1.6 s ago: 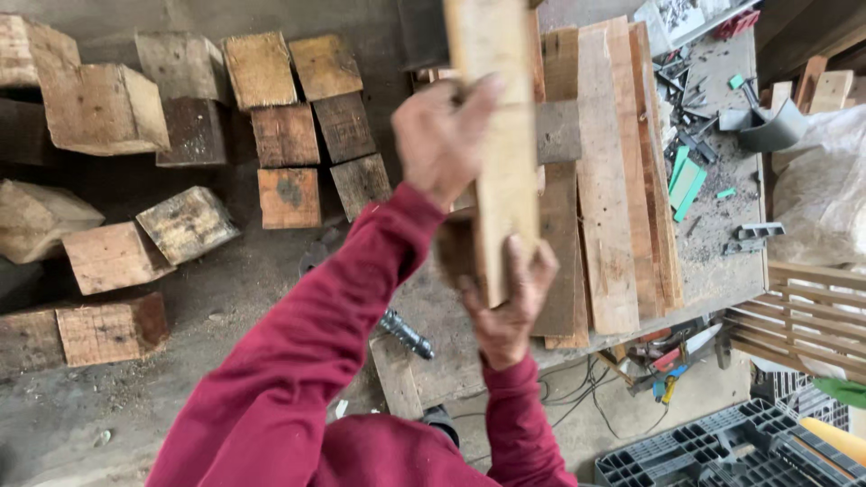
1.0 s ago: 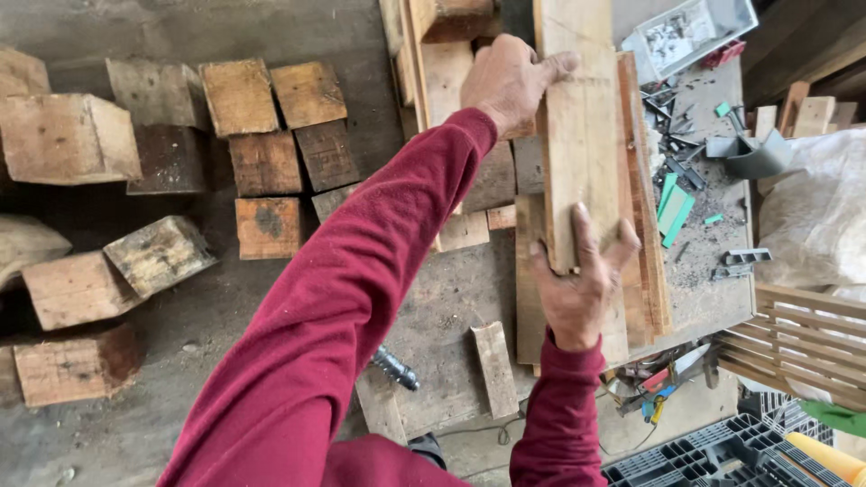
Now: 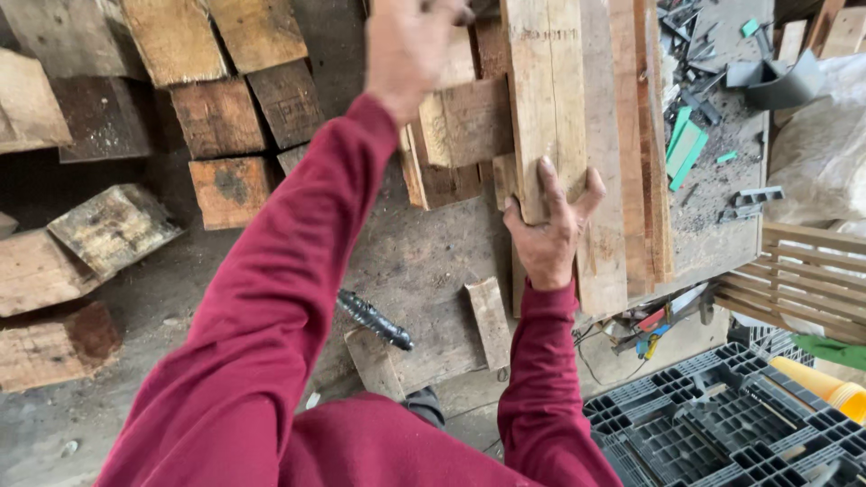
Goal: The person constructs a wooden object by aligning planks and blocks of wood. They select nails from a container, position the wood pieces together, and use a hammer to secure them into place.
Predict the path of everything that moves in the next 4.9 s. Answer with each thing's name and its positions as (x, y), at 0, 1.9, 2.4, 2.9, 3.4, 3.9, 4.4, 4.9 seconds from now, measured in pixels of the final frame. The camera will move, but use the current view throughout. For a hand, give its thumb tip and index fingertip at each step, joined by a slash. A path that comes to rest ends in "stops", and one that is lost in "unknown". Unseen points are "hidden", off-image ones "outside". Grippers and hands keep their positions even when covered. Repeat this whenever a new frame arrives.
plank assembly with attached blocks: (547, 74) (446, 108) (446, 108) hidden hidden hidden hidden hidden
pale yellow wood block: (173, 38) (166, 58) (178, 75) (138, 351) (193, 444) (186, 450) (185, 459) (196, 462)
reddish-brown wood block: (218, 118) (223, 118) (235, 153) (228, 353) (259, 411) (263, 406) (265, 412) (282, 404)
orange wood block with dark stain: (231, 192) (236, 187) (236, 215) (258, 390) (303, 409) (308, 398) (321, 420) (454, 361)
right hand: (511, 205)/(544, 162) (254, 200)/(244, 201) (254, 231)/(249, 219) (300, 378)/(313, 343) (303, 423)/(333, 364) (321, 417)/(299, 384) (341, 430)/(324, 399) (471, 376)/(457, 341)

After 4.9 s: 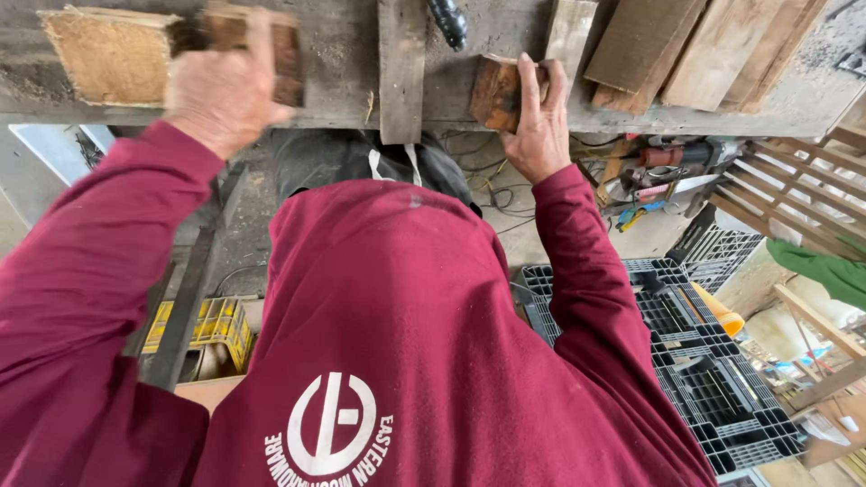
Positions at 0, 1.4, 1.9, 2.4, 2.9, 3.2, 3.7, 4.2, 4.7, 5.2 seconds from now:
pale yellow wood block: (115, 57) (115, 57) (130, 66) (98, 65) (75, 68) (51, 51) (57, 61) (100, 57) (89, 44) (89, 44)
reddish-brown wood block: (260, 57) (337, 70) (326, 75) (330, 72) (339, 62) stops
orange wood block with dark stain: (503, 93) (516, 93) (520, 82) stops
bunch of dark nails: hidden hidden hidden hidden outside (134, 150) hidden hidden hidden hidden
left hand: (297, 117)/(253, 10) (375, 134)/(344, 26) (155, 126)/(61, 9) (106, 106)/(12, 19) (24, 50)/(1, 14) (147, 141)/(134, 116) (72, 101)/(70, 74) (106, 112)/(77, 73) (101, 141)/(128, 165) (449, 69)/(441, 111)
right hand: (508, 132)/(525, 58) (477, 127)/(557, 91) (317, 118)/(287, 32) (319, 115)/(291, 26) (155, 136)/(169, 118) (122, 88)/outside (153, 108)/(59, 4) (166, 102)/outside (163, 121)/(158, 54) (467, 125)/(470, 94)

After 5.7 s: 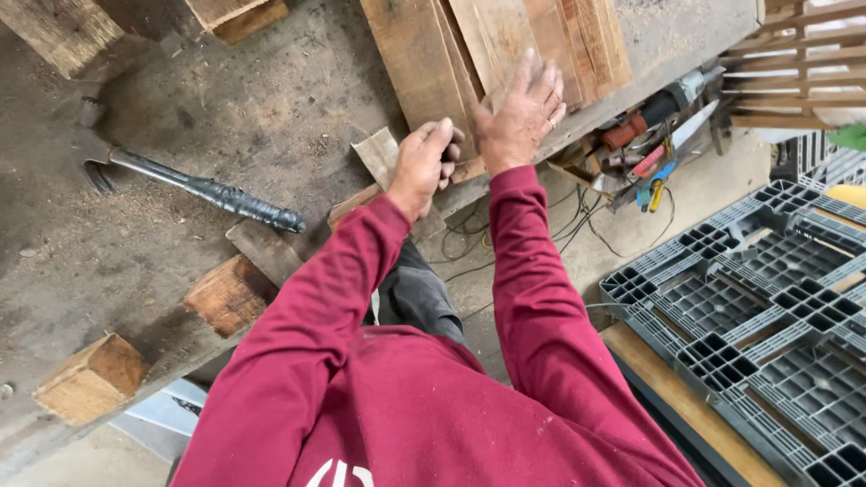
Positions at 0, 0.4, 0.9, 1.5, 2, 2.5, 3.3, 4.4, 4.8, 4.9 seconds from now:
long pale wooden plank: (494, 38) (486, 53) (191, 289) (227, 311) (233, 298) (237, 284) (240, 281) (229, 300) (235, 290) (235, 290)
claw hammer with black taped handle: (183, 180) (183, 180) (183, 180) (183, 180) (183, 180) hidden hidden (226, 178) (190, 246) (201, 288)
left hand: (444, 123)/(455, 138) (460, 86)/(459, 103) (241, 306)/(244, 300) (268, 330)/(275, 329) (378, 291)/(336, 266) (384, 250)/(338, 213) (385, 250)/(340, 211) (278, 254)/(278, 239) (284, 250)/(282, 242) (274, 251)/(274, 243)
right hand: (481, 105)/(532, 49) (493, 112)/(506, 97) (367, 266)/(346, 259) (387, 251)/(399, 222) (405, 261)/(411, 195) (393, 230)/(389, 182) (395, 234)/(386, 181) (263, 169)/(251, 141) (266, 227)/(244, 201) (300, 280)/(285, 247)

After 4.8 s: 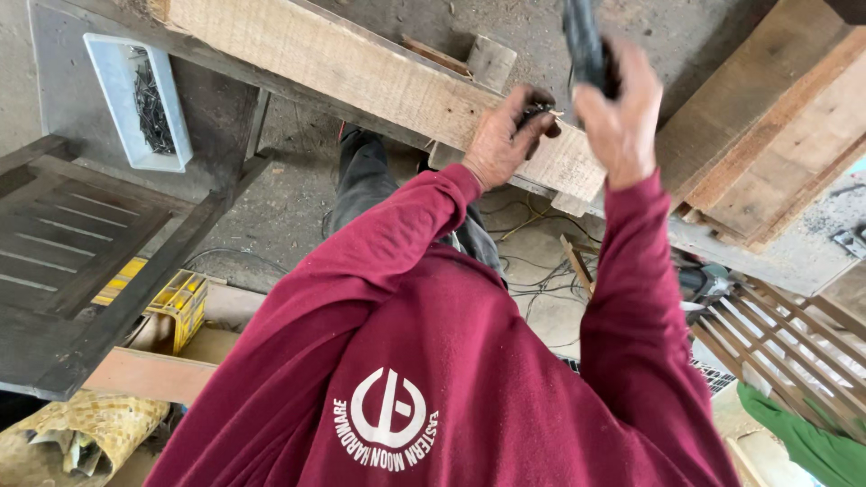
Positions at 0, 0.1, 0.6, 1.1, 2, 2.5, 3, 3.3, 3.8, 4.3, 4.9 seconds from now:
claw hammer with black taped handle: (585, 38) (593, 84) (564, 217) (544, 247) (531, 234) (541, 240) (581, 250) (588, 245) (598, 242) (615, 256) (678, 395)
bunch of dark nails: (536, 111) (531, 109) (528, 143) (547, 160) (591, 157) (586, 161) (593, 171) (596, 169) (589, 130) (590, 121) (579, 124)
left hand: (549, 116)/(546, 107) (548, 108)/(547, 102) (550, 129)/(548, 127) (566, 154)/(562, 149) (606, 171)/(601, 159) (600, 169)/(605, 162) (604, 179)/(608, 172) (603, 178)/(605, 170) (607, 129)/(619, 116) (601, 121)/(596, 122) (596, 121)/(593, 123)
right hand: (586, 89)/(595, 50) (581, 158)/(594, 122) (509, 268)/(520, 260) (478, 272)/(486, 269) (510, 286)/(528, 274) (509, 282)/(521, 278) (536, 280)/(532, 281) (541, 279)/(537, 282) (563, 287)/(556, 287) (574, 295)/(561, 298) (561, 291)/(553, 287)

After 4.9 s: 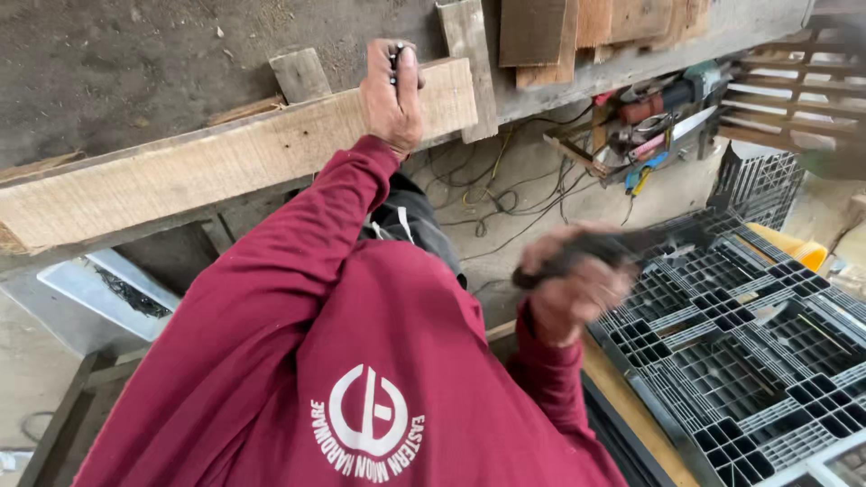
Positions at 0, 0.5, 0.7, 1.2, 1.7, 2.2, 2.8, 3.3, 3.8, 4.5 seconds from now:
long pale wooden plank: (241, 156) (241, 156) (241, 156) (241, 156) (241, 156) (241, 156) (241, 156) (241, 156) (230, 148) (255, 141)
claw hammer with black taped handle: (663, 241) (502, 135) (465, 137) (460, 156) (478, 166) (559, 180) (739, 395) (699, 341) (461, 162) (320, 258)
bunch of dark nails: (395, 62) (400, 57) (399, 62) (418, 106) (421, 109) (369, 82) (362, 80) (360, 69) (361, 73) (105, 263)
left hand: (405, 48)/(409, 49) (415, 46)/(420, 45) (425, 49)/(422, 61) (442, 109)/(440, 92) (431, 103)/(437, 94) (383, 66)/(386, 56) (373, 66)/(370, 45) (371, 58)/(375, 51) (374, 59)/(376, 49) (125, 241)/(101, 250)
right hand: (498, 217)/(492, 218) (474, 205)/(475, 213) (457, 200)/(460, 209) (454, 215)/(455, 223) (468, 235)/(470, 238) (515, 274)/(505, 260) (562, 327)/(546, 293) (530, 282)/(536, 261) (442, 223)/(445, 232) (338, 306)/(350, 284)

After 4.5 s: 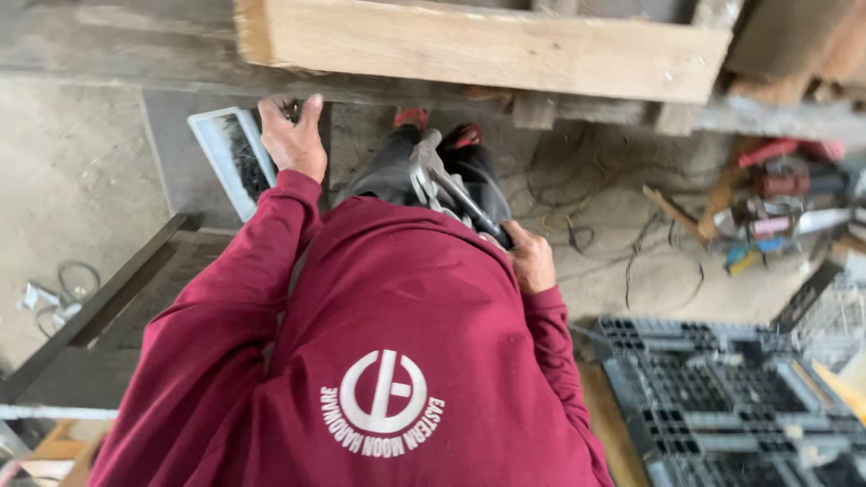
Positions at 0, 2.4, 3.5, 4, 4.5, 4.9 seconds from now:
long pale wooden plank: (494, 47) (478, 55) (488, 55) (490, 57) (494, 48) (486, 60)
claw hammer with black taped handle: (457, 196) (593, 64) (585, 73) (585, 73) (585, 73) (586, 85)
bunch of dark nails: (291, 111) hidden hidden hidden (465, 62) (440, 112)
left hand: (319, 98)/(292, 99) (474, 24)/(454, 42) (469, 98)/(457, 40) (482, 107)/(456, 47) (488, 73)/(477, 31) (443, 88)/(463, 77)
right hand: (482, 237)/(497, 223) (565, 85)/(565, 91) (452, 86)/(539, 82) (455, 84)/(543, 76) (540, 136)/(559, 121) unknown

